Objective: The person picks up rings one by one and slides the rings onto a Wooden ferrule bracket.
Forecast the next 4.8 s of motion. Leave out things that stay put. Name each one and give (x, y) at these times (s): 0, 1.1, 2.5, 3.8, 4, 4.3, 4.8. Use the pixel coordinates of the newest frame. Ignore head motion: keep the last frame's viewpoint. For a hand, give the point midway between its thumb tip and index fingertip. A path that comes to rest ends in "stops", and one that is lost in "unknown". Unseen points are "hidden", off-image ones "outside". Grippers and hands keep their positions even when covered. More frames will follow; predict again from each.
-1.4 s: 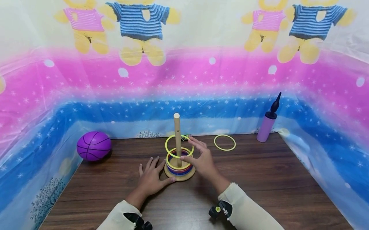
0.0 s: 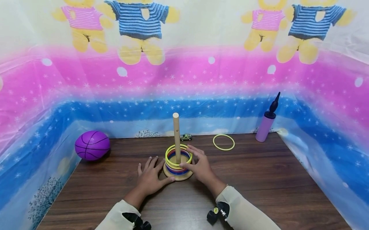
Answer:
right hand: (180, 154) (179, 156) (194, 146) (217, 142) (219, 142) stops

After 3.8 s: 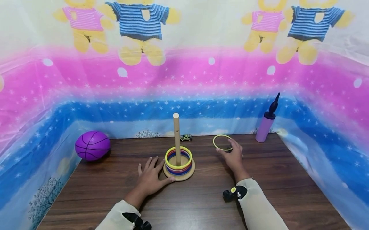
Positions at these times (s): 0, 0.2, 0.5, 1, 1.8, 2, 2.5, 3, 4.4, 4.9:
yellow plastic ring: (223, 142) (223, 142) (223, 142) (223, 142) (223, 142) (224, 142) (224, 142) (224, 141) (211, 132) (204, 130)
right hand: (217, 143) (219, 142) (220, 142) (220, 142) (220, 142) (221, 142) (221, 142) (221, 142) (211, 134) (204, 131)

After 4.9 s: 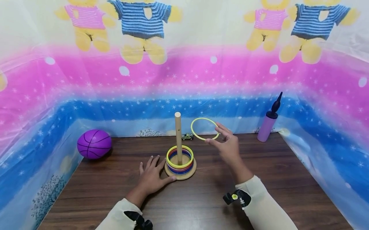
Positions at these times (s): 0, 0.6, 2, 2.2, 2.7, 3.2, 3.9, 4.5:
yellow plastic ring: (205, 129) (198, 119) (181, 142) (181, 145) (180, 150) (180, 153) (180, 154) hidden
right hand: (206, 131) (200, 122) (184, 142) (184, 145) (183, 149) (183, 152) (182, 153) unknown

